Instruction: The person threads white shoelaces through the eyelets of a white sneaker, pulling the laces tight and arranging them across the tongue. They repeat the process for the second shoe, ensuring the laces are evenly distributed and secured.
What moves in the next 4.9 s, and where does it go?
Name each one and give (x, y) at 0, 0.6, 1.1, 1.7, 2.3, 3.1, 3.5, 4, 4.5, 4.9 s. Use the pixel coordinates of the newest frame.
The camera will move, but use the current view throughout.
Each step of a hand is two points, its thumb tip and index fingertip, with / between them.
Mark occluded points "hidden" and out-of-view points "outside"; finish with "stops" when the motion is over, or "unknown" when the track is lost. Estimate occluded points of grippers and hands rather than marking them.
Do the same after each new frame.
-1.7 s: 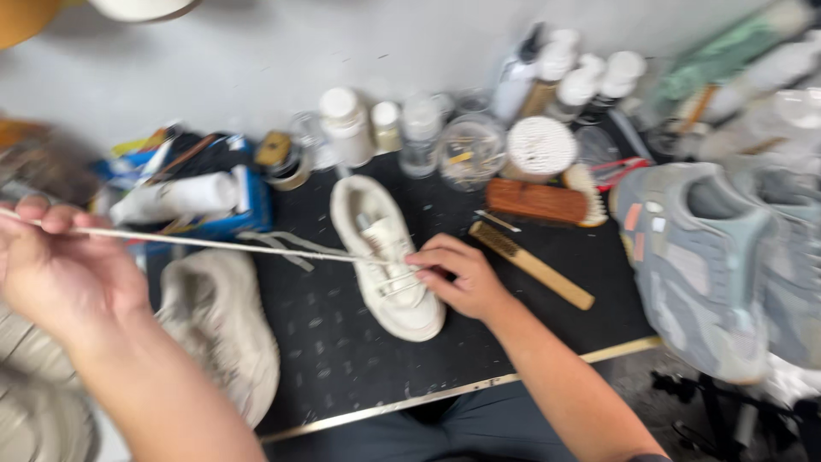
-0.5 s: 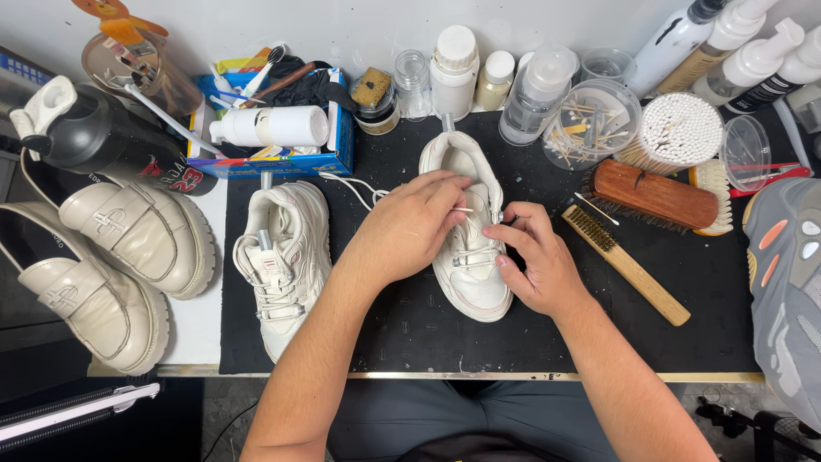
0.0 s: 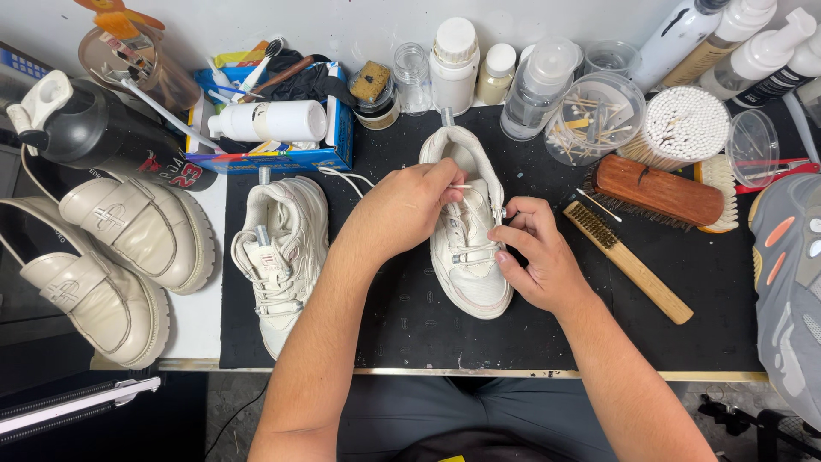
white sneaker: (468, 225) (468, 223) (467, 219) (459, 222) (460, 227) (448, 217) (454, 220) (463, 221) stops
white shoelace: (462, 223) (460, 225) (454, 223) (491, 237) (521, 243) (437, 240) (455, 242) (463, 243) stops
left hand: (459, 191)/(453, 180) (461, 190)/(455, 183) (459, 206)/(444, 197) (447, 216)/(434, 215) (413, 238)/(421, 216) (396, 221)/(417, 158) (441, 238)/(440, 227) (438, 244)/(440, 235) (457, 244)/(442, 243) (458, 242)/(463, 213)
right hand: (497, 253)/(490, 235) (502, 255)/(489, 245) (459, 243)/(469, 226) (583, 236)/(583, 234) (712, 213)/(729, 206) (427, 229)/(420, 216) (465, 227)/(470, 217) (463, 257)/(467, 237) (473, 243)/(466, 228) (475, 236)/(473, 227)

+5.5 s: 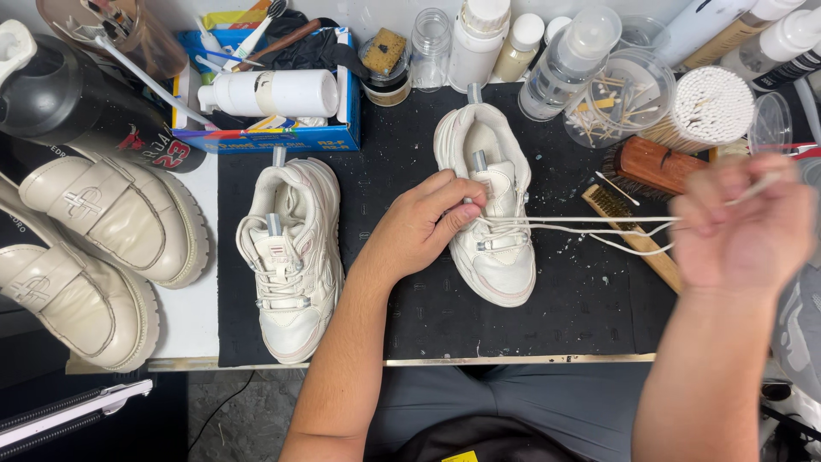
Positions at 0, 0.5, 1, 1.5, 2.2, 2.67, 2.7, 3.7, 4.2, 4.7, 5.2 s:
white shoelace: (539, 223) (541, 222) (526, 228) (523, 221) (529, 223) (529, 222) (529, 222) (549, 221) (489, 220) (509, 231) (517, 234)
left hand: (477, 209)/(484, 198) (491, 241)/(498, 213) (478, 237)/(478, 225) (501, 170)/(500, 146) (535, 180)/(530, 156) (529, 167)/(513, 158) (527, 168)/(512, 160) (543, 210)/(544, 192) (341, 189)/(314, 168) (395, 220)/(384, 192) (502, 183)/(504, 145)
right hand: (766, 178)/(751, 185) (649, 178)/(648, 174) (533, 230)/(541, 219) (531, 198)/(536, 191) (542, 200)/(553, 203) (547, 198)/(559, 204) (547, 198)/(560, 204) (580, 221)/(599, 210) (590, 213)/(583, 202) (624, 280)/(618, 262) (630, 275)/(638, 264)

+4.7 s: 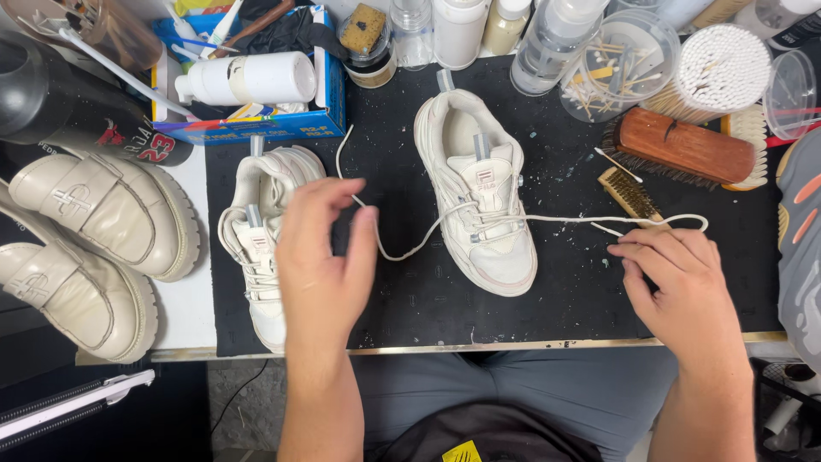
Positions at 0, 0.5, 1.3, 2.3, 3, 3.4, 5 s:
white shoelace: (490, 218) (503, 220) (487, 206) (496, 202) (444, 204) (435, 216) (491, 203)
left hand: (370, 210)/(355, 181) (486, 167)/(486, 125) (491, 170)/(484, 151) (496, 211)/(493, 194) (159, 162)/(179, 158) (4, 243)/(42, 261) (453, 163)/(445, 142)
right hand: (625, 265)/(618, 247) (633, 259)/(641, 248) (536, 208)/(536, 194) (519, 199)/(529, 179) (514, 194)/(504, 181) (509, 187)/(506, 181) (671, 159)/(650, 159)

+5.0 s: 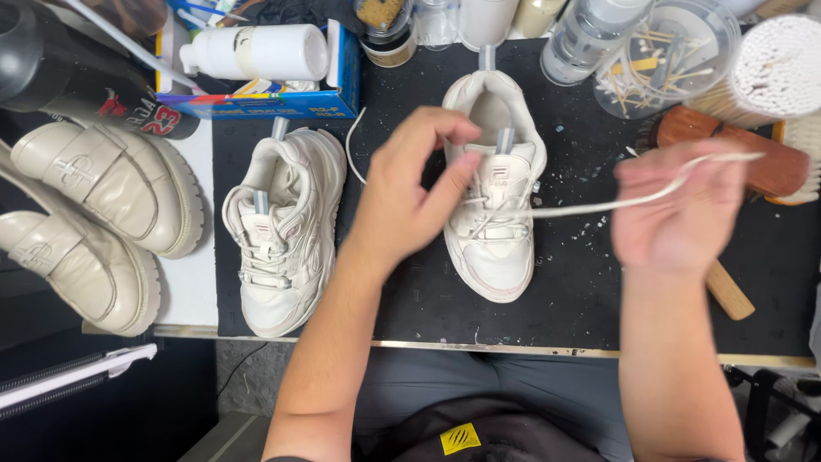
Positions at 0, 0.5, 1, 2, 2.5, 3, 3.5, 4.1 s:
white shoelace: (520, 214) (528, 207) (537, 200) (509, 215) (511, 213) (504, 215) (496, 218) (480, 219)
left hand: (476, 164)/(469, 140) (481, 169)/(479, 126) (510, 180)/(499, 140) (504, 178)/(496, 149) (507, 181)/(497, 159) (489, 204)/(494, 157) (486, 189)/(494, 156) (482, 178)/(490, 140)

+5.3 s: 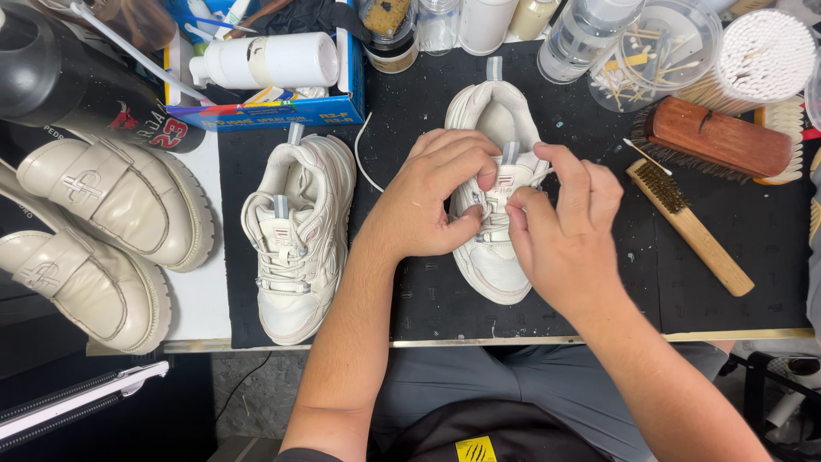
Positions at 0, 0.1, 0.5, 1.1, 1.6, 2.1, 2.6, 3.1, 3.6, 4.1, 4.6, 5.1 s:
white shoelace: (495, 218) (494, 219) (488, 220) (505, 220) (495, 219) (504, 219) (480, 229) (469, 220) (457, 204) (424, 209) (417, 218) (416, 219)
left hand: (476, 216)/(481, 184) (475, 215)/(482, 183) (482, 207)/(493, 177) (497, 197)/(494, 168) (507, 176)/(497, 140) (513, 173)/(502, 143) (477, 232)/(460, 223) (452, 225)/(440, 236) (316, 128)/(343, 171) (238, 212)/(276, 235) (230, 228)/(265, 255) (232, 263)/(229, 258)
right hand: (515, 212)/(519, 201) (508, 208)/(514, 197) (494, 208)/(493, 194) (518, 218)/(523, 203) (503, 211)/(513, 205) (448, 302)/(447, 299) (424, 385)/(422, 370) (512, 285)/(504, 275) (527, 174)/(527, 168) (517, 173)/(515, 168) (509, 171)/(525, 174) (521, 164)/(538, 164)

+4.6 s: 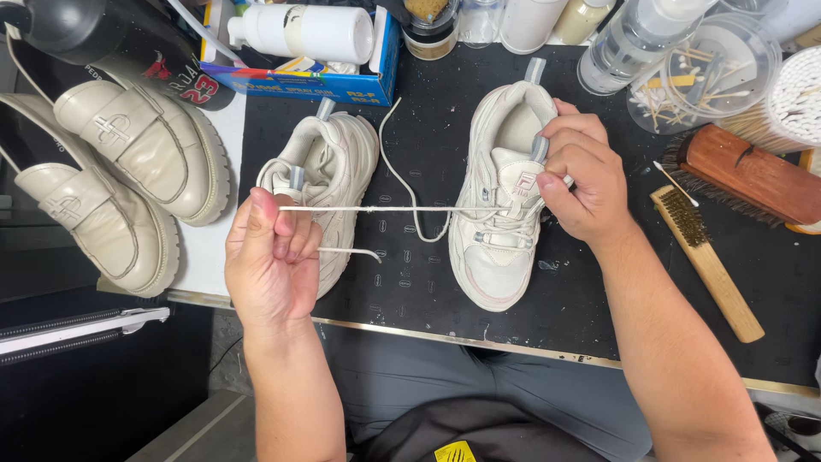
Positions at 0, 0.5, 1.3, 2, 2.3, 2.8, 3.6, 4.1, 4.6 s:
white shoelace: (436, 212) (436, 212) (473, 229) (493, 237) (483, 244) (493, 244) (495, 245) (494, 243) (487, 238)
left hand: (251, 196)/(280, 228) (248, 231)/(246, 226) (480, 274)/(498, 239) (448, 215)/(444, 200) (471, 226)/(452, 231) (489, 229)/(463, 232) (485, 211)/(450, 233) (499, 210)/(474, 207) (479, 179)/(445, 184)
right hand: (537, 177)/(553, 182) (551, 172)/(568, 174) (519, 253)/(520, 229) (555, 275)/(562, 255) (587, 269)/(566, 256) (511, 221)/(509, 205) (508, 217)/(510, 200) (509, 217)/(514, 199) (511, 219)/(512, 206)

